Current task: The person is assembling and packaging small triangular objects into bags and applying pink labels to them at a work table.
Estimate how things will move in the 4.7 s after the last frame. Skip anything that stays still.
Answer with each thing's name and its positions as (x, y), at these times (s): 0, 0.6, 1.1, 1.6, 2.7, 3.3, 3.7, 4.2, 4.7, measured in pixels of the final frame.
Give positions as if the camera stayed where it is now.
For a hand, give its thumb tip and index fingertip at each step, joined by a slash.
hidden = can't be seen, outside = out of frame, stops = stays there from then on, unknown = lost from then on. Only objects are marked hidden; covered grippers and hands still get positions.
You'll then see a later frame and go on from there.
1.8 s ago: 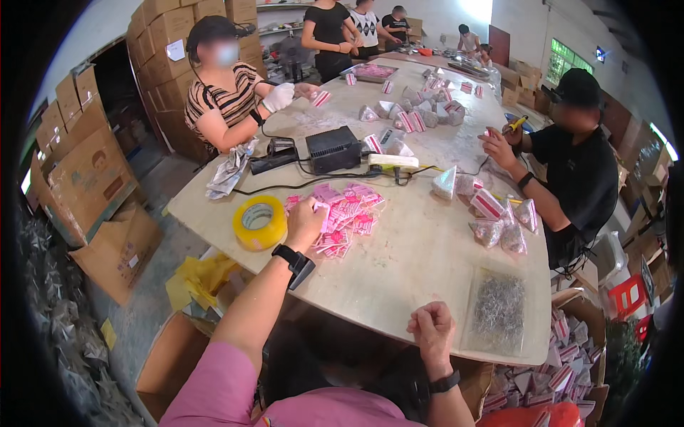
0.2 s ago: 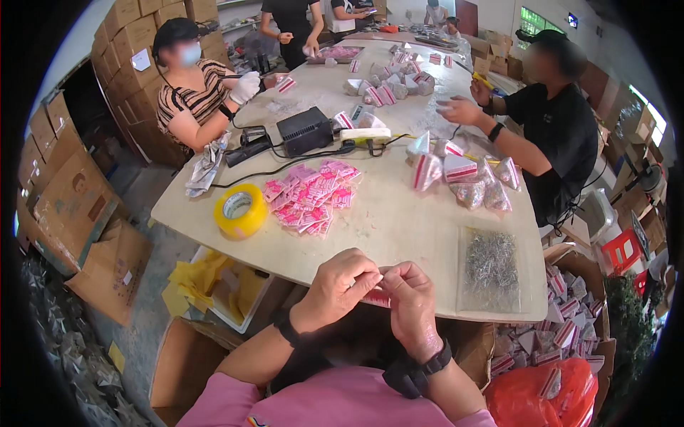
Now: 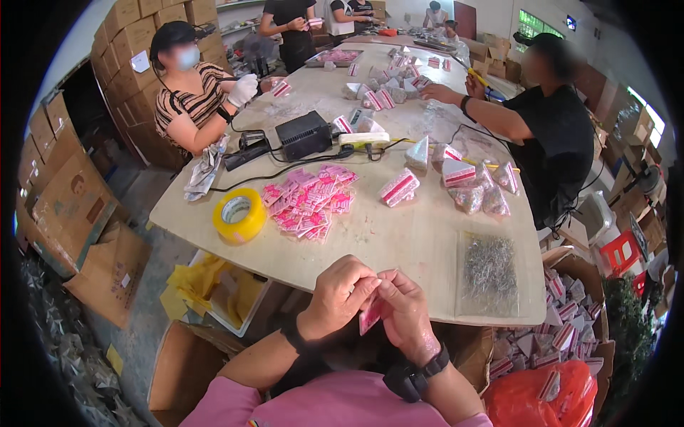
pink label tag: (370, 314) (395, 333) (378, 333) hidden (408, 320) hidden hidden hidden hidden
glittery triangular cake-slice ornament: (400, 188) (400, 188) (400, 188) (400, 188) (400, 179) (391, 247) (389, 253) (397, 255) (390, 259)
left hand: (376, 279)/(369, 278) (374, 313)/(384, 279) (371, 301)/(361, 302) (373, 286)/(369, 297) (402, 195)/(382, 182) (391, 274)/(371, 244) (391, 282)/(365, 244) (392, 285)/(364, 244) (387, 288)/(361, 249)
right hand: (384, 276)/(377, 281) (378, 294)/(376, 305) (367, 301)/(365, 305) (372, 301)/(376, 294) (415, 285)/(411, 284) (412, 285)/(410, 279) (411, 288)/(411, 283) (415, 289)/(414, 284) (409, 289)/(414, 283)

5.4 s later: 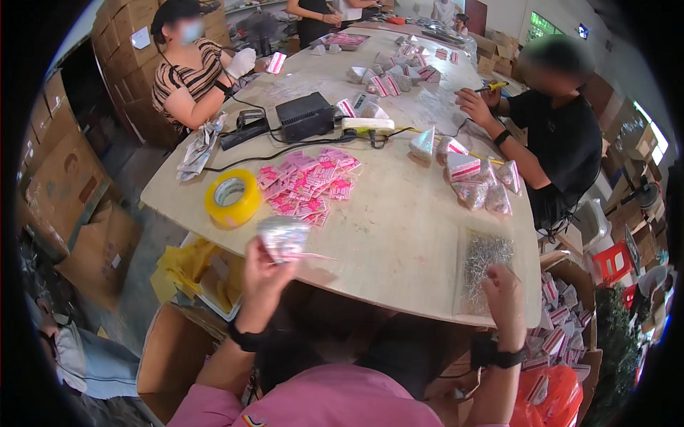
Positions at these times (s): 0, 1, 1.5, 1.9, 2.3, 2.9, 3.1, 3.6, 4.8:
pink label tag: hidden hidden hidden hidden hidden (363, 205) (368, 228) (391, 248) (406, 270)
left hand: (291, 265)/(274, 233) (230, 287)/(223, 271) (304, 211)/(300, 197) (312, 196)/(297, 173) (318, 187)/(300, 161) (360, 208)/(364, 193) (364, 230)/(369, 221) (389, 251)/(391, 239) (405, 283)/(405, 261)
right hand: (485, 284)/(489, 274) (513, 263)/(511, 265) (504, 270)/(501, 267) (503, 273)/(500, 275) (508, 267)/(507, 266) (502, 273)/(502, 273) (503, 267)/(504, 264) (511, 262)/(510, 264) (509, 271)/(511, 269)

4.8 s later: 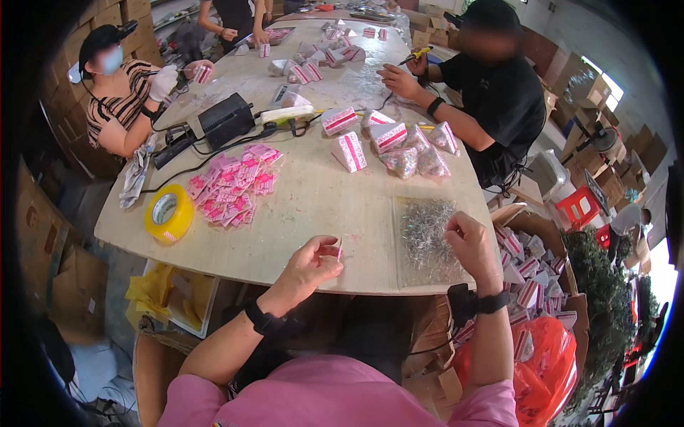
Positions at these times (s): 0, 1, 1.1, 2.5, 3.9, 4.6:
pink label tag: (339, 251) (343, 254) (344, 254) (342, 272) (351, 318) hidden
left hand: (339, 264)/(337, 242) (347, 277)/(340, 235) (346, 277)/(341, 236) (317, 272)/(322, 267) (315, 285)/(315, 272) (312, 267)/(311, 277)
right hand: (451, 233)/(454, 230) (400, 247)/(404, 246) (394, 248)/(398, 247) (373, 242)/(369, 247) (328, 274)/(325, 285) (318, 281)/(320, 275)

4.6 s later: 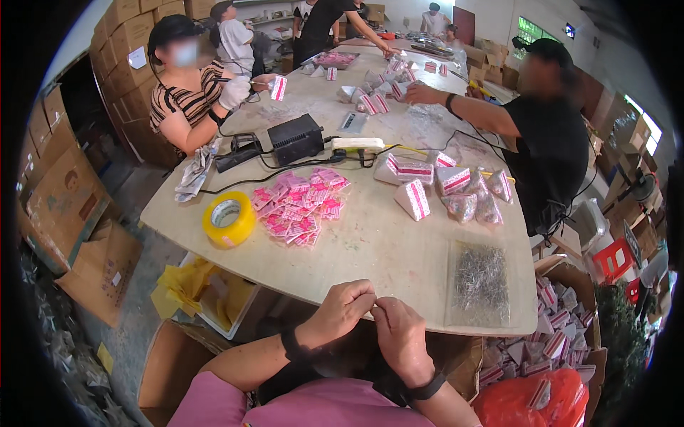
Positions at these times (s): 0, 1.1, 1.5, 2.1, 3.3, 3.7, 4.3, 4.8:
glittery triangular cake-slice ornament: (413, 200) (413, 223) (404, 239) (390, 255) (342, 283) (345, 284) (345, 283) (341, 279)
left hand: (372, 296)/(368, 305) (396, 230)/(408, 209) (392, 243)/(391, 217) (388, 270)/(386, 237) (351, 304)/(338, 270) (358, 309)/(344, 273) stops
right hand: (375, 310)/(378, 304) (411, 296)/(405, 295) (411, 295)/(406, 295) (415, 292)/(409, 293) (374, 312)/(374, 305) stops

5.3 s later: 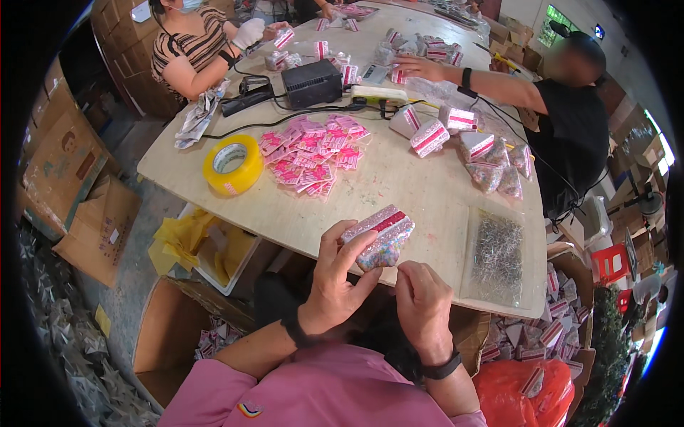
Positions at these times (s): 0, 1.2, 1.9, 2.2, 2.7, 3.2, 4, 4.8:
pink label tag: hidden hidden hidden hidden hidden hidden (404, 303) (189, 315)
glittery triangular cake-slice ornament: (379, 237) (384, 239) (381, 242) (384, 241) (381, 236) (383, 238) (385, 247) (173, 319)
left hand: (375, 269)/(375, 231) (380, 270)/(372, 230) (375, 267)/(367, 230) (380, 270)/(372, 230) (377, 267)/(374, 232) (379, 268)/(380, 234) (380, 277)/(375, 239) (170, 317)/(157, 304)
right hand: (400, 275)/(401, 271) (402, 275)/(402, 269) (399, 273)/(399, 266) (400, 274)/(400, 269) (401, 272)/(401, 268) (401, 271)/(401, 268) (399, 270)/(399, 271) (508, 265)/(510, 262)

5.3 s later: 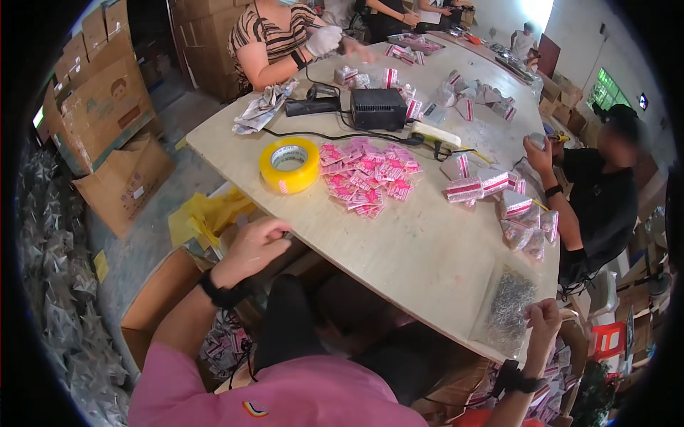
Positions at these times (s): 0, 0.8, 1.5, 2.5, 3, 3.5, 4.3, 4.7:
pink label tag: hidden hidden hidden (387, 229) (409, 257) (417, 261) (420, 312) (431, 328)
left hand: (286, 245)/(287, 230) (378, 145)/(374, 147) (380, 137)/(377, 140) (394, 210)/(395, 216) (414, 245)/(415, 250) (416, 253)/(417, 257) (420, 261)/(414, 258) (419, 283)/(432, 275)
right hand: (534, 308)/(533, 311) (530, 311)/(528, 311) (532, 302)/(530, 302) (426, 249)/(430, 248) (427, 259)/(430, 258) (422, 260)/(423, 260) (429, 264)/(423, 270) (422, 278)/(417, 290)

